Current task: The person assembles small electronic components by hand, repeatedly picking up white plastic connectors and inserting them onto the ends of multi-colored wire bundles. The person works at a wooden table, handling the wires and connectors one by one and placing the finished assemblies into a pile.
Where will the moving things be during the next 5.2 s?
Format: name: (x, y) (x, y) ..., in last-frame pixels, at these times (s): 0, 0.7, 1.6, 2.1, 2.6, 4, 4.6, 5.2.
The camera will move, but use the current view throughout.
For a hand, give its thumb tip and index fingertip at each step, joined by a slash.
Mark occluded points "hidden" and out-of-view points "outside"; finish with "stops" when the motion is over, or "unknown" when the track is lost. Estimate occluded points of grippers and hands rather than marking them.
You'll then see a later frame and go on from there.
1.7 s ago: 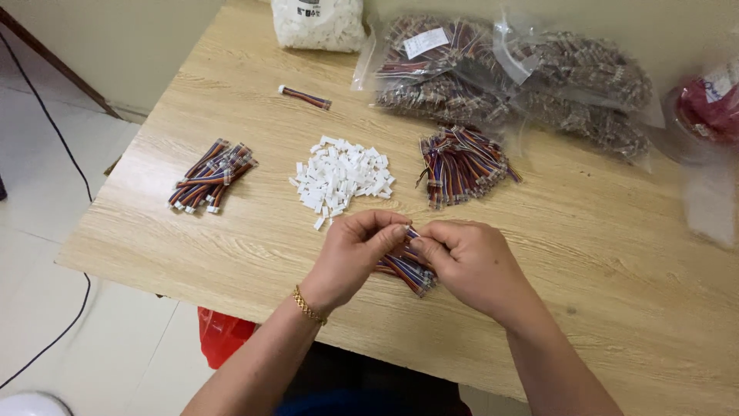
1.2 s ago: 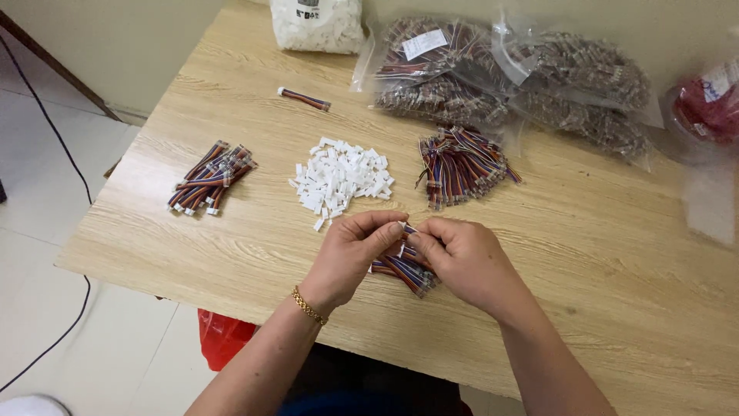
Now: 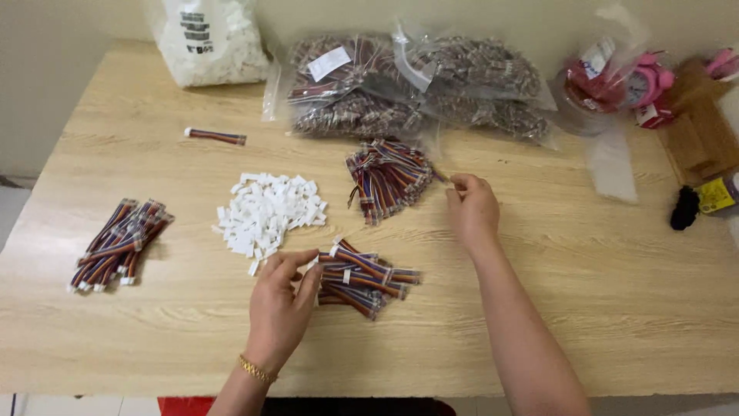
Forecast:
multi-colored wire bundle: hidden hidden (399, 163) (398, 162) (378, 273) (357, 287) (361, 291) (354, 310)
left hand: (317, 268)/(318, 254) (322, 280)/(328, 264) (322, 286)/(330, 274) (322, 288)/(326, 268) (374, 286)/(371, 279) (355, 297)/(363, 297) (339, 309)/(345, 316) (344, 316)/(347, 321)
right hand: (451, 190)/(453, 180) (453, 168)/(455, 172) (415, 176)/(420, 165) (421, 169)/(419, 168) (383, 263)/(387, 232) (355, 277)/(361, 285) (377, 263)/(379, 255) (357, 310)/(369, 322)

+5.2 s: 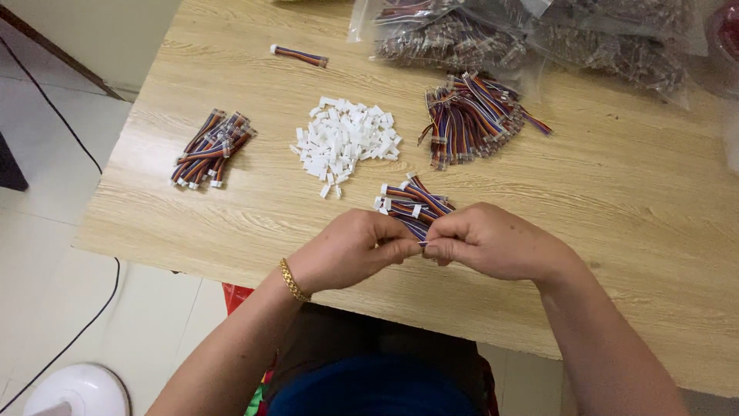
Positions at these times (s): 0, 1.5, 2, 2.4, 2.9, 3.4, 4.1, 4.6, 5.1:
multi-colored wire bundle: (424, 244) (425, 222) (430, 218) (421, 226) (412, 248) (416, 247) (415, 235) stops
left hand: (414, 246)/(414, 252) (424, 206)/(426, 208) (382, 184)/(432, 197) (407, 206)/(412, 206) (361, 212)/(368, 200) (343, 194)/(332, 190) (381, 213)/(393, 201) stops
right hand: (426, 244)/(436, 259) (420, 221)/(410, 224) (421, 215)/(414, 226) (416, 225)/(410, 236) (406, 237)/(397, 242) (407, 231)/(404, 241) (410, 228)/(408, 242) stops

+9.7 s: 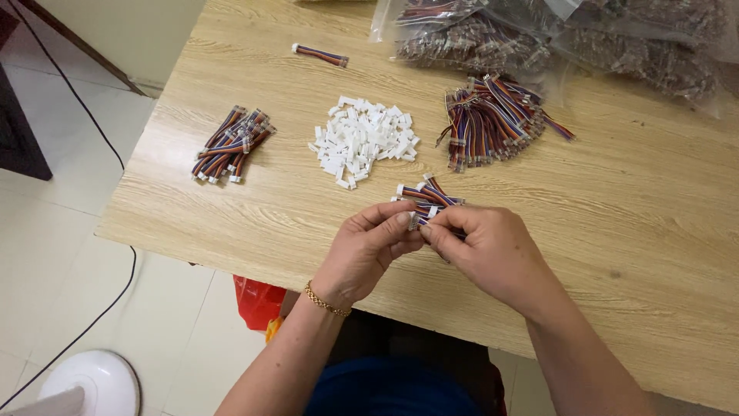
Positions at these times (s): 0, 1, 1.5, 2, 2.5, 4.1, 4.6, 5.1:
multi-colored wire bundle: (432, 232) (433, 234) (432, 231) (434, 220) (432, 217) (429, 216) hidden hidden
white plastic connector: (412, 220) (413, 220) (416, 220) (417, 211) (415, 208) (401, 198) hidden hidden
multi-colored wire bundle: hidden hidden hidden hidden hidden (507, 109) (521, 106) (520, 116)
left hand: (406, 217)/(412, 207) (406, 220)/(412, 208) (410, 218)/(415, 209) (418, 210)/(422, 199) (421, 211)/(424, 203) (392, 213)/(398, 199) unknown
right hand: (427, 230)/(426, 238) (432, 231)/(428, 242) (432, 229)/(430, 235) (437, 227)/(428, 235) (432, 220)/(428, 228) (513, 125)/(527, 118) (523, 129)/(531, 130) (560, 133)/(548, 129)

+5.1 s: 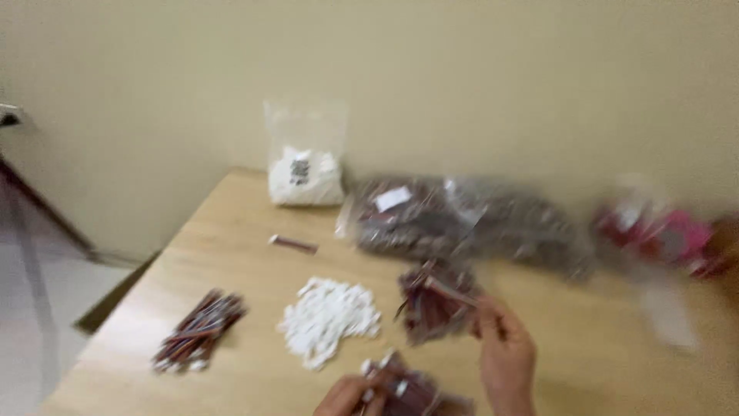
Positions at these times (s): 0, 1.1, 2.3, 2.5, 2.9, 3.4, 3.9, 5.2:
multi-colored wire bundle: (453, 294) (412, 378) (407, 413) outside (411, 407) (408, 412) stops
left hand: (381, 389)/(385, 379) (405, 393)/(413, 399) (400, 415)/outside outside (392, 408)/outside (401, 412)/outside outside (395, 415)/outside
right hand: (483, 307)/(475, 303) (422, 368)/(416, 360) (409, 410)/outside outside (426, 414)/outside outside outside outside

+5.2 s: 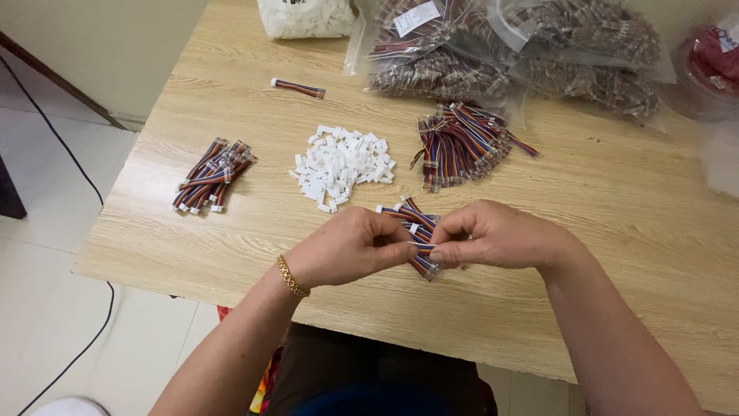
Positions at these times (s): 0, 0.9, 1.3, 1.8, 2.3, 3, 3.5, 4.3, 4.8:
multi-colored wire bundle: (424, 248) (425, 224) (424, 223) (426, 226) (424, 227) (416, 229) (414, 242) (414, 249) (413, 250)
left hand: (411, 249)/(412, 254) (422, 216)/(422, 215) (417, 212)/(418, 214) (412, 210)/(411, 209) (408, 205)/(409, 207) (390, 197)/(413, 212) (399, 219)/(405, 229) (342, 214)/(331, 203) (342, 219)/(335, 209)
right hand: (431, 261)/(438, 267) (415, 225)/(414, 233) (410, 219)/(411, 229) (417, 225)/(416, 233) (415, 228)/(410, 232) (409, 225)/(411, 237) (401, 239)/(401, 249) stops

